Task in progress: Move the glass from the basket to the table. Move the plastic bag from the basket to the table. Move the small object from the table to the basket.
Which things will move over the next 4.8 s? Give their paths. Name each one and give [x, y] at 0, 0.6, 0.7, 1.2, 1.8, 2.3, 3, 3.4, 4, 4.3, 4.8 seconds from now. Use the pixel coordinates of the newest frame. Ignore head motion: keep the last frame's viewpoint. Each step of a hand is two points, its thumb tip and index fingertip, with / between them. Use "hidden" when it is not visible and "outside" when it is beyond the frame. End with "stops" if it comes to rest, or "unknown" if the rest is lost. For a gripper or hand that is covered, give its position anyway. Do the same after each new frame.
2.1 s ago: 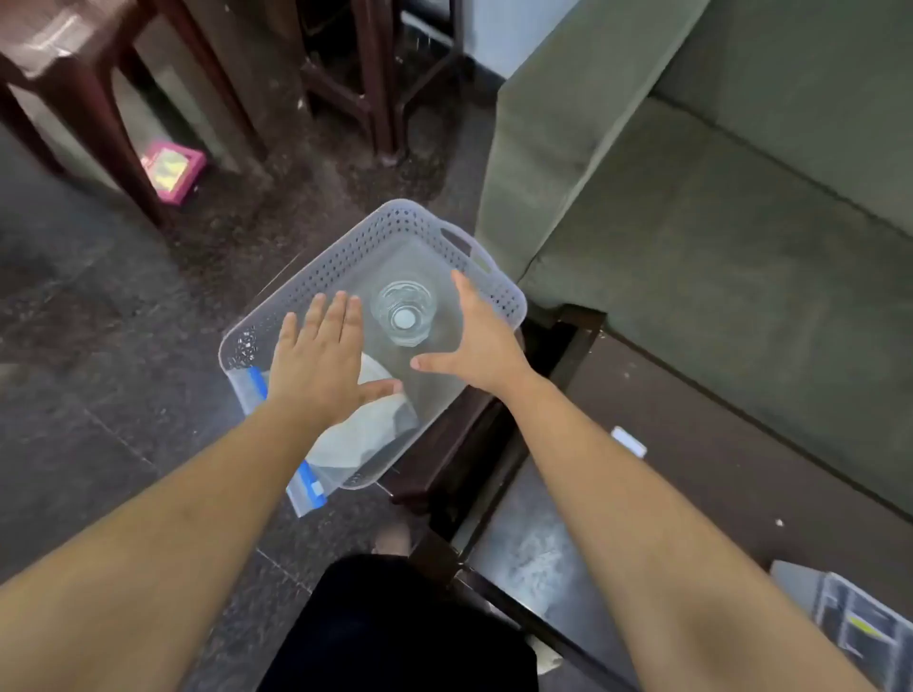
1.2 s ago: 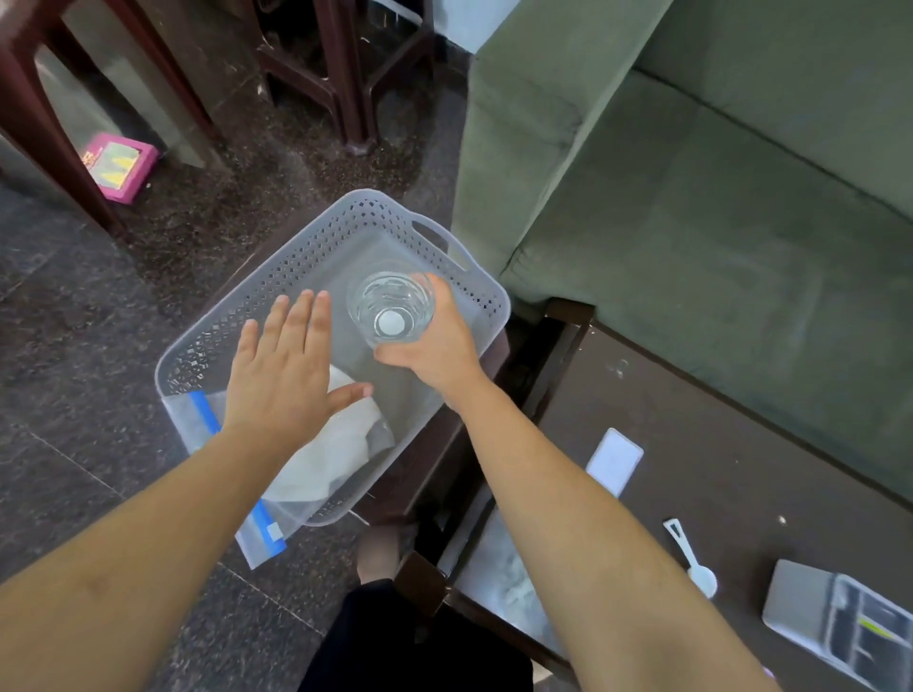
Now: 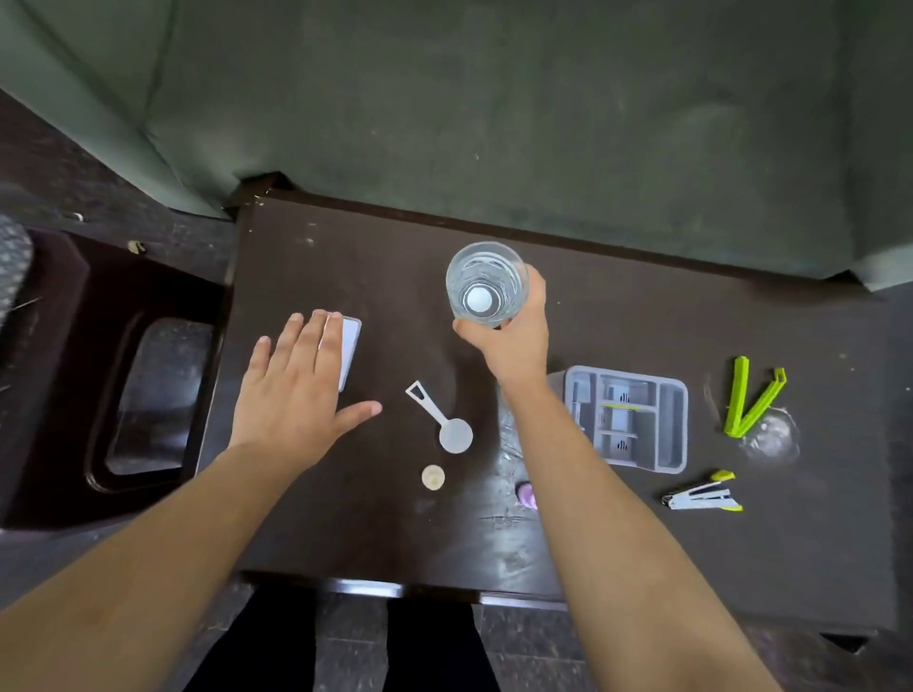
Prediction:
clear plastic bag with blue zipper: outside outside outside outside outside outside [278, 502] [275, 494] stops
white measuring scoop: [442, 421] [442, 421] [442, 421] [442, 421] [442, 421] [442, 421] [442, 421] [442, 421] [442, 421] [448, 430] [225, 378]
small purple plastic peg: [526, 495] [526, 495] [526, 495] [526, 495] [526, 495] [526, 495] [526, 495] [526, 495] [526, 495] [525, 495] [366, 423]
small cream plastic peg: [432, 477] [432, 477] [432, 477] [432, 477] [432, 477] [432, 477] [432, 477] [460, 474] [499, 469] [462, 460] [388, 443]
left hand: [377, 402]/[326, 315] [359, 408]/[310, 327] [354, 408]/[305, 324] [78, 351]/outside outside outside [209, 494]/[208, 414] [285, 443]/[276, 382] [417, 434]/[454, 390] [428, 427]/[429, 413] [215, 395]/[168, 429]
right hand: [455, 328]/[505, 270] [449, 340]/[513, 277] [450, 338]/[537, 271] [127, 267]/[174, 140] outside outside [338, 509]/[356, 477] [426, 476]/[446, 449] [502, 476]/[507, 459] [516, 495]/[530, 476] [335, 421]/[351, 414]

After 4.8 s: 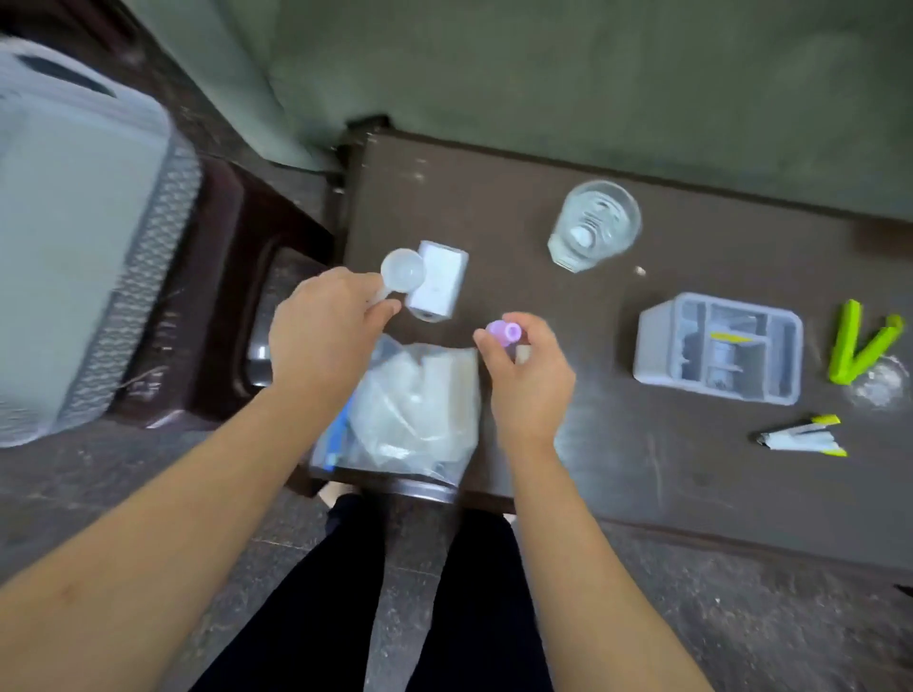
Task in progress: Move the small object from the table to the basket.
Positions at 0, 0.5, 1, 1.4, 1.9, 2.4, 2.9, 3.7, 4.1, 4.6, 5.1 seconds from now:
white measuring scoop: [395, 278] [42, 161] [54, 129] [23, 115] [30, 133] stops
small purple plastic peg: [504, 332] [124, 143] [107, 158] [89, 135] stops
small cream plastic peg: [522, 352] hidden hidden hidden [121, 152] [129, 150] stops
white card holder: [438, 281] [438, 281] [438, 281] [438, 281] [438, 281] [438, 281] [438, 281] [529, 320] [613, 386] [612, 362] [601, 340]
white and lime stapler: [802, 438] [802, 438] [802, 438] [802, 438] [802, 438] [802, 438] [802, 438] [802, 438] [807, 440] [882, 415] [866, 347]
lime green bag clip: [859, 347] [859, 347] [859, 347] [859, 347] [859, 347] [859, 347] [859, 347] [859, 347] [859, 347] [859, 347] [879, 334]
left hand: [384, 294]/[353, 315] [27, 178]/[9, 195] [37, 146]/[24, 152] [17, 156]/[11, 131] [77, 192]/[73, 164] [40, 178]/[56, 160] [406, 289]/[395, 262] [536, 327]/[523, 321] [621, 398]/[611, 380] [623, 376]/[615, 359] [606, 354]/[602, 343]
right hand: [478, 328]/[491, 323] [112, 141]/[114, 135] [113, 136]/[101, 131] [91, 129]/[84, 102] [122, 155]/[109, 125] [126, 132]/[111, 117] [473, 298]/[474, 264] [618, 395]/[628, 370] [813, 433]/[859, 452] [878, 409]/[900, 418] [873, 363]/[897, 364]

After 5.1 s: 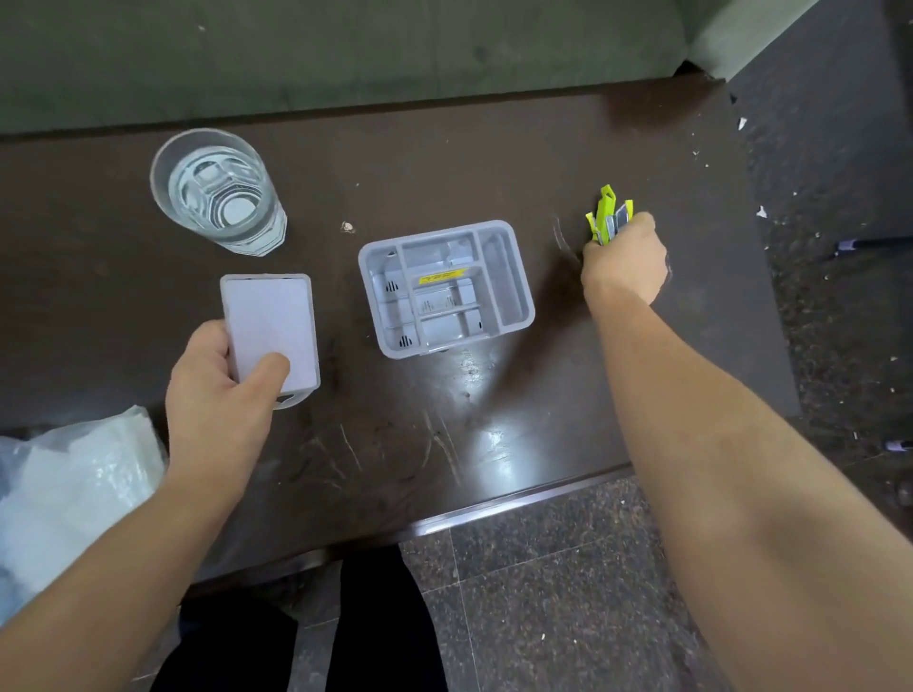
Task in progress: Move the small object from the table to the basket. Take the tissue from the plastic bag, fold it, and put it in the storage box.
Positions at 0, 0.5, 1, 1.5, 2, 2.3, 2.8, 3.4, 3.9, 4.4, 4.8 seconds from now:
clear plastic bag with blue zipper: [64, 492] [64, 492] [64, 492] [64, 492] [64, 492] [64, 492] [64, 492] [64, 492] [64, 492] [111, 489] [81, 495]
white card holder: [270, 337] [111, 387] outside outside outside outside outside stops
white and lime stapler: [611, 224] [526, 209] outside outside outside outside outside outside stops
lime green bag clip: [605, 208] [484, 182] outside outside outside outside stops
left hand: [270, 356]/[263, 342] [92, 416]/[82, 358] outside outside outside outside outside outside outside outside outside
right hand: [605, 243]/[630, 235] [469, 209]/[500, 209] outside outside outside outside outside outside [94, 480]/[96, 430] [153, 484]/[170, 394] [31, 424]/[11, 426]

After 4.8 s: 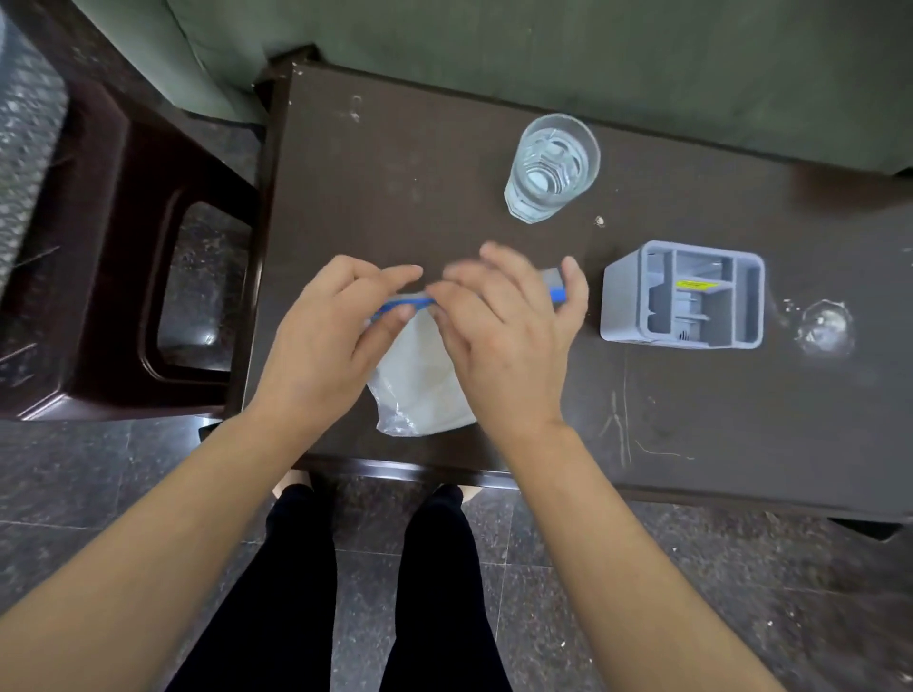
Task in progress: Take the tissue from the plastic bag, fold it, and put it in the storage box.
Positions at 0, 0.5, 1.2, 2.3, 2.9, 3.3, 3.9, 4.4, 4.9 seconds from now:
clear plastic bag with blue zipper: [421, 357] [410, 316] [389, 361] [505, 318] [516, 342] [637, 311] [688, 429] [632, 431] [521, 373]
white tissue: hidden hidden hidden hidden [528, 355] [608, 283] [549, 385] [507, 457] [541, 379]
left hand: [410, 306]/[412, 262] [376, 338]/[387, 309] [344, 325]/[336, 325] [451, 298]/[519, 298] [423, 325]/[473, 215] [468, 421]/[601, 262] [492, 497]/[706, 348] [450, 480]/[604, 324] [442, 385]/[526, 259]
right hand: [448, 293]/[441, 289] [453, 312]/[439, 302] [416, 312]/[389, 298] [726, 238]/[672, 146] [647, 393]/[612, 424] [565, 403]/[518, 363] [479, 412]/[493, 434] [559, 396]/[549, 448] [622, 349]/[564, 319]

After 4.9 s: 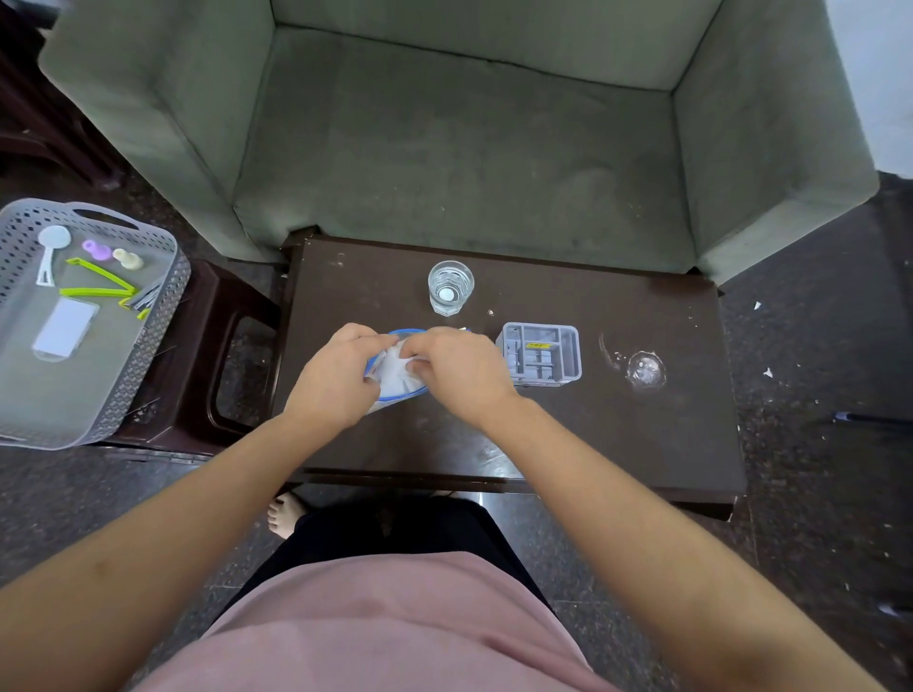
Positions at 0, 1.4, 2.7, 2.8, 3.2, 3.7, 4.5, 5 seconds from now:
clear plastic bag with blue zipper: [395, 374] [338, 386] stops
white tissue: [395, 371] [406, 361] [398, 380] [399, 381] [415, 380] [417, 361] [457, 352] [542, 329]
left hand: [363, 377]/[394, 333] [368, 339]/[369, 344] [387, 358]/[384, 353] [391, 362]/[386, 359] [402, 365]/[393, 362] [403, 357]/[397, 353] [448, 371]/[455, 348] [531, 343]/[532, 334]
right hand: [418, 358]/[404, 351] [412, 383]/[403, 376] [416, 373]/[407, 372] [426, 363]/[410, 372] [422, 382]/[421, 373] [434, 369]/[433, 360] [454, 370]/[459, 364] [552, 347]/[550, 332]

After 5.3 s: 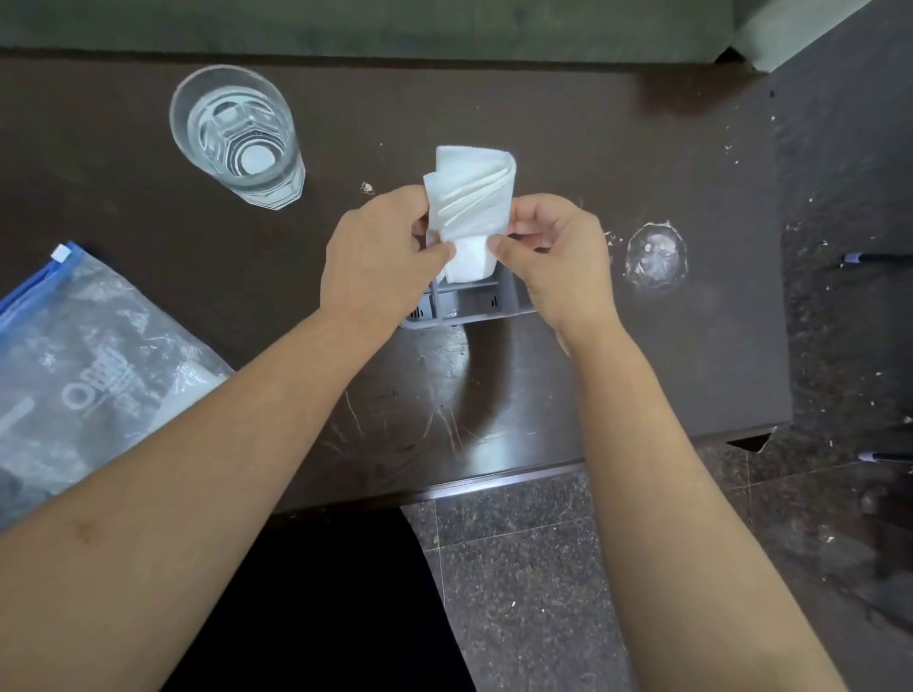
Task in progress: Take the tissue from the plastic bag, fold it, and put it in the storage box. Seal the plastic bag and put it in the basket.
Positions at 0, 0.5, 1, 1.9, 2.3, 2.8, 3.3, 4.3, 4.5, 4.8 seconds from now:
clear plastic bag with blue zipper: [88, 382] [88, 382] [88, 382] [88, 382] [88, 382] [88, 382] [88, 382] [171, 395] [155, 401] [154, 408]
white tissue: [469, 211] [468, 225] [477, 228] [486, 256] [479, 267] stops
left hand: [446, 240]/[436, 223] [445, 258]/[428, 232] [444, 253]/[431, 239] [449, 283]/[442, 214] [452, 311]/[442, 204] [363, 360]/[344, 260] outside outside [7, 275]/[13, 243] [45, 285]/[49, 272]
right hand: [491, 244]/[488, 218] [484, 255]/[488, 223] [479, 261]/[493, 214] [474, 278]/[495, 209] [475, 281]/[494, 220] [498, 330]/[498, 253] [187, 381]/[151, 335] [81, 279]/[74, 267] [64, 282]/[54, 272] [78, 281]/[38, 278]

